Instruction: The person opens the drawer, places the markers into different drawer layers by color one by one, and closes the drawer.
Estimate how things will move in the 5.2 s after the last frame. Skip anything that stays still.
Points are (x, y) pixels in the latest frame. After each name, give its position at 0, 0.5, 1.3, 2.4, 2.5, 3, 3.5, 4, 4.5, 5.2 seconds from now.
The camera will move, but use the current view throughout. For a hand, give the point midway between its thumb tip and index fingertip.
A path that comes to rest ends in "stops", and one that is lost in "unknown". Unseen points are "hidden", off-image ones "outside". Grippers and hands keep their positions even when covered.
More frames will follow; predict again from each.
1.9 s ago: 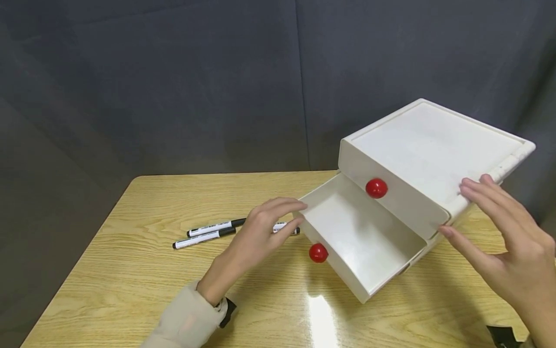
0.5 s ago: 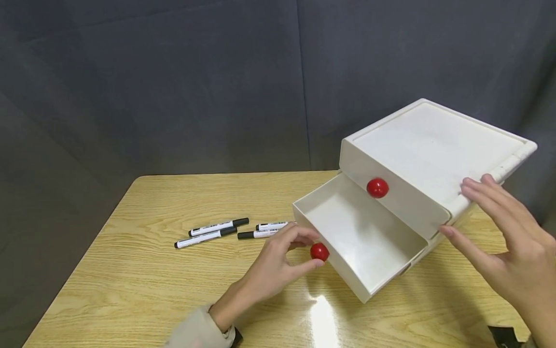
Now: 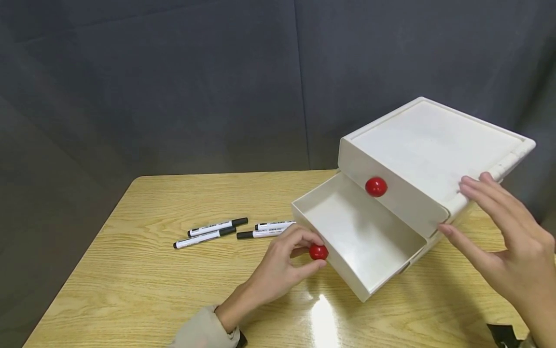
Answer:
white middle drawer with red knob: (347, 240) (353, 236) (362, 229) (378, 217) stops
white bottom drawer with red knob: hidden hidden hidden (376, 243) (376, 243) (376, 243) (376, 243) (374, 240) (371, 240) (362, 245)
left hand: (323, 250) (332, 244) (347, 231) (370, 215) (370, 214) (364, 213) (359, 221) (361, 231) (358, 235) (343, 245)

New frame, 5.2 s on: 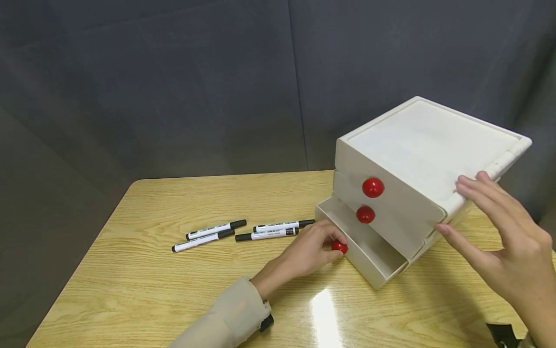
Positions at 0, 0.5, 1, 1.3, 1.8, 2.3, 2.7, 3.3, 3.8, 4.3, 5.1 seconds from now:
white bottom drawer with red knob: (361, 246) (357, 248) (354, 250) (351, 252) (347, 254) stops
left hand: (341, 245) (334, 252) (329, 254) (325, 257) (318, 262) (316, 264) (315, 264) (283, 235) (262, 228) (254, 231) (251, 235)

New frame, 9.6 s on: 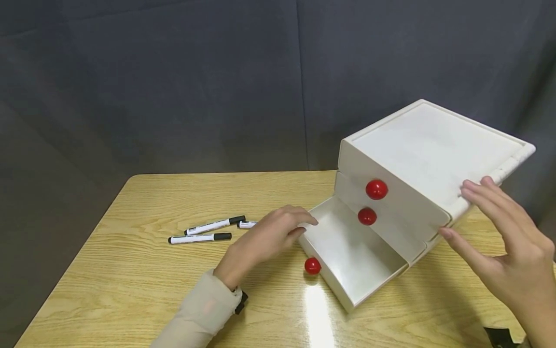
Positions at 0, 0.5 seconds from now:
left hand: (309, 225) (299, 219)

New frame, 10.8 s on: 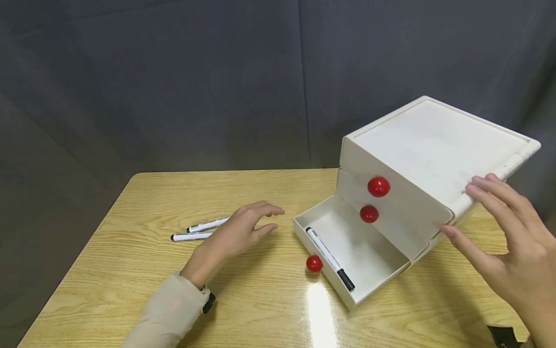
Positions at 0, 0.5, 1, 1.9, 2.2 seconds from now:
left hand: (282, 217) (269, 219) (251, 220) (230, 224) (224, 225)

